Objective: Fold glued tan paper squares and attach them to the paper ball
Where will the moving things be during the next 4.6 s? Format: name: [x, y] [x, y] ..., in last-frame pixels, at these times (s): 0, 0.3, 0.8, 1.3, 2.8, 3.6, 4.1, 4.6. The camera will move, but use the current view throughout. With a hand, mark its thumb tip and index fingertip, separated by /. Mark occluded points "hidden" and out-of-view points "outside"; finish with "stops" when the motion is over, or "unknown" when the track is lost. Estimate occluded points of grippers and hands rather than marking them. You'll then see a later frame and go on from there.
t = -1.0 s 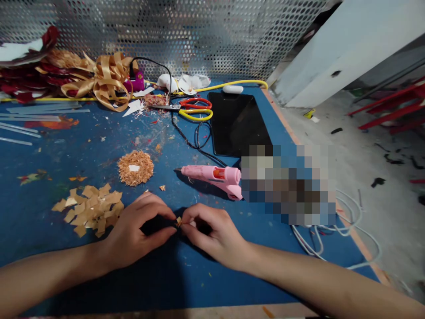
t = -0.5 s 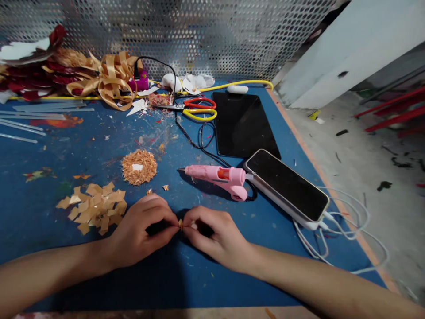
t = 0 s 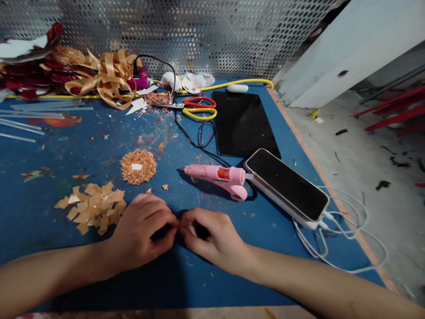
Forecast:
small tan paper square: [179, 226] [181, 218] [180, 222] [179, 222] [180, 222] [157, 191] stops
left hand: [172, 222]/[175, 226] [174, 222]/[182, 216] [174, 218]/[178, 223] [175, 221]/[177, 226] [178, 227]/[182, 221] [151, 173]/[155, 179] [119, 198]/[120, 195] [122, 196]/[125, 199]
right hand: [185, 228]/[186, 235] [184, 223]/[189, 231] [184, 224]/[187, 232] [184, 225]/[186, 232] [179, 223]/[183, 232] [181, 224]/[186, 238] [197, 236]/[197, 248] [236, 196]/[241, 185]

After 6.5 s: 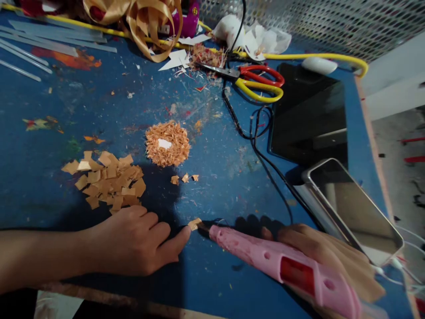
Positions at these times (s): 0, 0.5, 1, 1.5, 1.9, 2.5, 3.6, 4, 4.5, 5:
pink hot glue gun: [286, 266] [283, 269] outside [276, 189] [271, 188] [264, 191] [290, 179] stops
small tan paper square: [195, 224] [195, 224] [194, 225] [196, 223] [202, 221] [204, 219] [216, 234] [222, 241] [233, 248] [227, 246]
left hand: [176, 249]/[189, 230] [177, 249]/[191, 229] [171, 249]/[189, 228] [175, 246]/[192, 227] [179, 247]/[198, 219] [185, 256]/[204, 218] [207, 227]/[203, 225] [219, 240]/[211, 242] [213, 236]/[227, 238] [214, 243]/[220, 249]
right hand: [262, 234]/[267, 242] [282, 242]/[272, 248] [344, 225]/[320, 221] [264, 203]/[261, 201] [267, 203]/[264, 202] [266, 204]/[262, 200] [292, 316]/outside [224, 267]/[215, 244] [235, 253]/[238, 261] [231, 255]/[235, 259]

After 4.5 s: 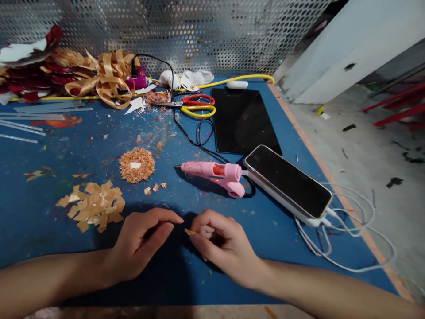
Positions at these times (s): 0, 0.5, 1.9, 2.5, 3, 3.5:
small tan paper square: [190, 232] [187, 232] [186, 239] [186, 235] [186, 235] [169, 202]
left hand: [172, 226]/[182, 224] [179, 233]/[182, 236] [179, 234]/[182, 240] [179, 235]/[183, 234] [180, 234]/[183, 236] [162, 205]/[165, 206]
right hand: [189, 234]/[195, 241] [188, 237]/[192, 240] [198, 239]/[198, 232] [193, 236]/[192, 243] [192, 237]/[191, 242] [192, 238]/[191, 228]

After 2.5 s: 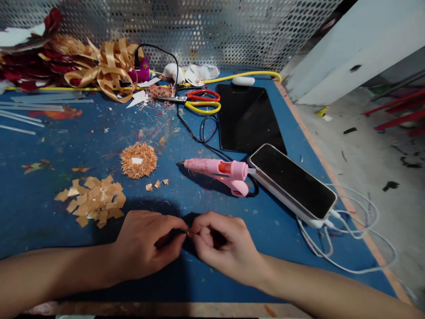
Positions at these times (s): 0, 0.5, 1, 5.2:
pink hot glue gun: [218, 168] [218, 168] [218, 168] [238, 228]
small tan paper square: [189, 232] [188, 233] [172, 199] [138, 210]
left hand: [181, 232]/[185, 232] [182, 232]/[185, 233] [164, 202]/[168, 203] [150, 249]/[158, 231]
right hand: [196, 234]/[195, 241] [194, 234]/[193, 240] [195, 236]/[194, 226] [217, 211]/[236, 225]

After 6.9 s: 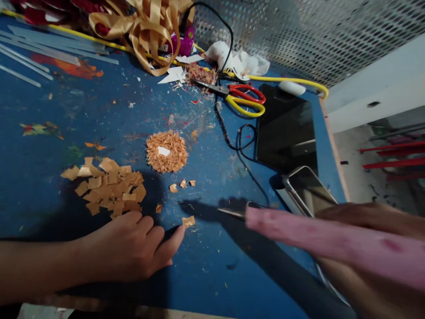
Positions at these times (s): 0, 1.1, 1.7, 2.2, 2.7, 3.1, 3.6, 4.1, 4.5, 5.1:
pink hot glue gun: hidden [290, 211] [309, 196] [274, 185] stops
small tan paper square: [189, 222] [195, 219] [199, 220] [210, 223] [251, 244] [251, 244] [235, 243] [234, 255] stops
left hand: [169, 250]/[183, 227] [175, 257]/[193, 220] [181, 229]/[199, 223] [203, 221]/[203, 222] [236, 231]/[238, 238] [224, 228]/[225, 225] [219, 238]/[219, 241] [214, 243]/[217, 250] [217, 244]/[220, 246] [213, 243]/[216, 249]

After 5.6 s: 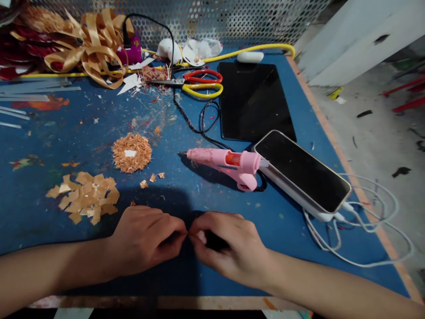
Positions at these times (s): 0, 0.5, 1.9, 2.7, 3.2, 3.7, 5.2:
small tan paper square: [188, 233] hidden [158, 177] stops
left hand: [179, 229]/[181, 234] [179, 225]/[181, 231] [148, 176]/[151, 180] [147, 280]/[147, 281] [154, 296]/[141, 294] [160, 265]/[153, 257] outside/[165, 283]
right hand: [197, 235]/[195, 241] [198, 236]/[193, 242] [189, 228]/[199, 238] [172, 266]/[174, 270] outside [162, 302]/[164, 307] unknown

